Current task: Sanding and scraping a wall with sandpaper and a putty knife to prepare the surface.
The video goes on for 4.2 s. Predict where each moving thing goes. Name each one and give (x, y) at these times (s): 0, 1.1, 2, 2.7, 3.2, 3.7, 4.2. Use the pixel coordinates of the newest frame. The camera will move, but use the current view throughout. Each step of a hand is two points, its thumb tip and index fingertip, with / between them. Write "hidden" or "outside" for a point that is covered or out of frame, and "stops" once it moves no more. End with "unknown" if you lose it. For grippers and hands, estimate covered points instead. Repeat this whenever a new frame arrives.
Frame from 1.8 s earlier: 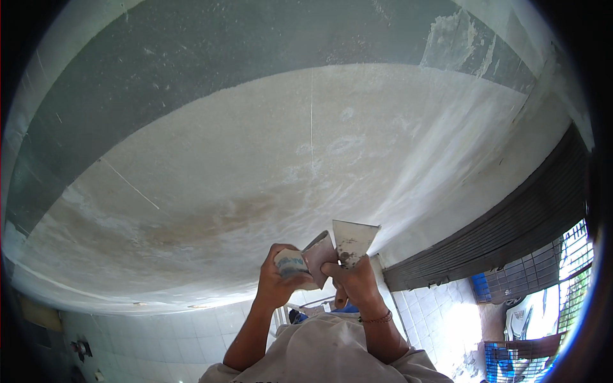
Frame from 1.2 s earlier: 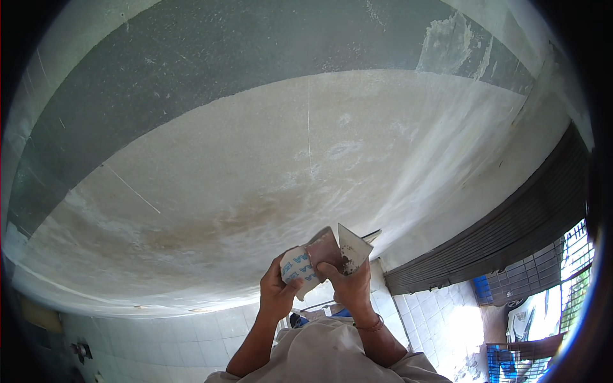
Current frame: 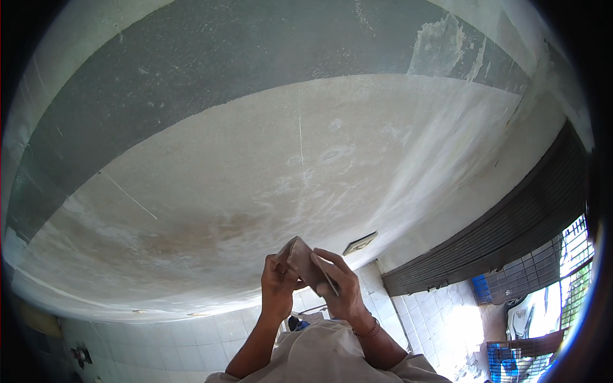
folded brown sandpaper: (301, 260) (397, 247) (495, 103) (469, 54) (438, 49) (378, 38) (430, 21)
putty knife with wooden handle: (328, 278) (416, 253) (381, 79) (377, 89) (367, 58) (271, 82) (242, 120)
left hand: (295, 267)/(289, 257) (383, 279)/(374, 254) (310, 106)/(339, 50) (304, 72)/(345, 54) (313, 72)/(313, 35) (217, 130)/(190, 104) (197, 183)/(153, 166)
right hand: (310, 285)/(315, 255) (404, 245)/(397, 236) (496, 102)/(515, 92) (462, 38)/(485, 37) (455, 35)/(483, 34) (355, 45)/(406, 1) (398, 24)/(447, 14)

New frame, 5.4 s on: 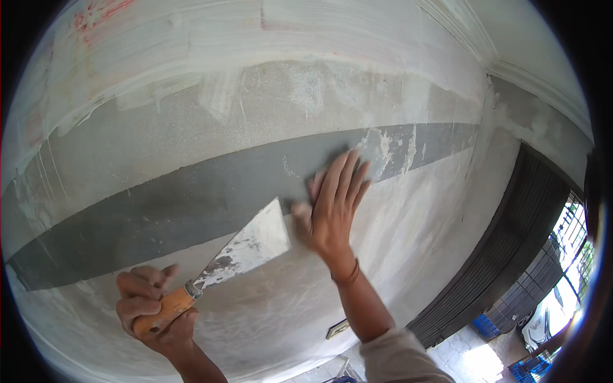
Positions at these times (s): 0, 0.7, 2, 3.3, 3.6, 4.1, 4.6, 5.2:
folded brown sandpaper: (321, 185) (369, 188) stops
putty knife with wooden handle: (218, 271) (275, 206) (283, 206) (288, 207) (277, 210) (257, 211) (265, 209) (277, 214)
left hand: (201, 302)/(154, 294) (242, 222)/(215, 218) (297, 200)/(288, 181) (286, 195)/(279, 180) (283, 200)/(270, 186) (264, 201)/(251, 188) (267, 196)/(259, 184) (292, 201)/(286, 189)
right hand: (300, 191)/(350, 146) (356, 194)/(385, 169) stops

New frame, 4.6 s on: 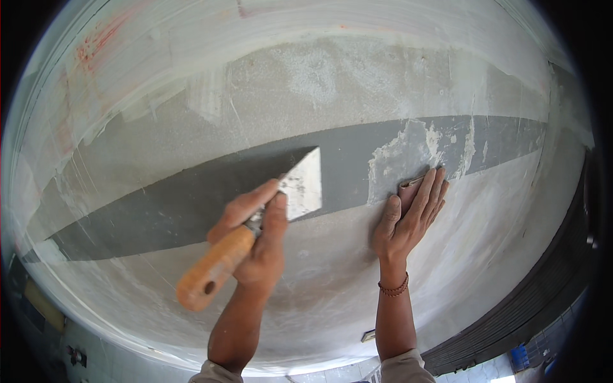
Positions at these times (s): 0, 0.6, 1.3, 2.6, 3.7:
folded brown sandpaper: (411, 192) (405, 193) (352, 147) (363, 161) (366, 156)
putty knife with wooden handle: (263, 215) (280, 221) (165, 285) (197, 291) (204, 297)
left hand: (269, 202)/(256, 189) (301, 207)/(290, 194) (152, 285)/(149, 277) (190, 294)/(182, 283) (198, 299)/(189, 287)
right hand: (394, 198)/(430, 171) (394, 198)/(429, 171) (308, 180)/(381, 127) (351, 169)/(387, 135) (354, 186)/(383, 152)

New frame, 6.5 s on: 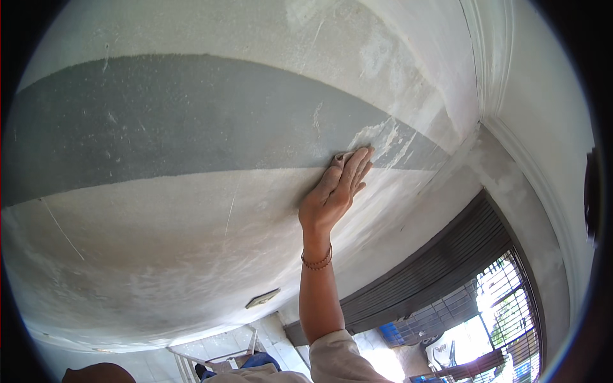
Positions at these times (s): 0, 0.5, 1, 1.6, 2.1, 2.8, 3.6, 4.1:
folded brown sandpaper: (344, 159) (347, 159) (358, 159) (357, 159) (107, 150) (118, 111) (395, 135) (295, 115)
putty knife with wooden handle: hidden hidden hidden (126, 341) (83, 332) (46, 310) (53, 245) (57, 232)
right hand: (339, 167)/(365, 149) (340, 166)/(366, 149) (347, 165)/(371, 150) (356, 161)/(377, 147) (120, 160)/(153, 90) (128, 118)/(157, 42) (318, 118)/(360, 96) (306, 128)/(359, 93)

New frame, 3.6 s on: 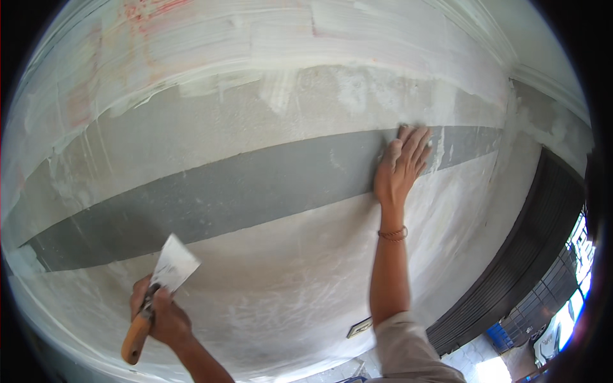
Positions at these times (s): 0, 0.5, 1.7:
folded brown sandpaper: (400, 144) (314, 165) (379, 144)
putty knife with wooden handle: (158, 287) (162, 278) (133, 316)
left hand: (154, 289)/(141, 277) (156, 281)/(148, 272) (129, 315)/(121, 304)
right hand: (334, 159)/(359, 126) (325, 171)/(356, 125) (348, 143)/(386, 122)

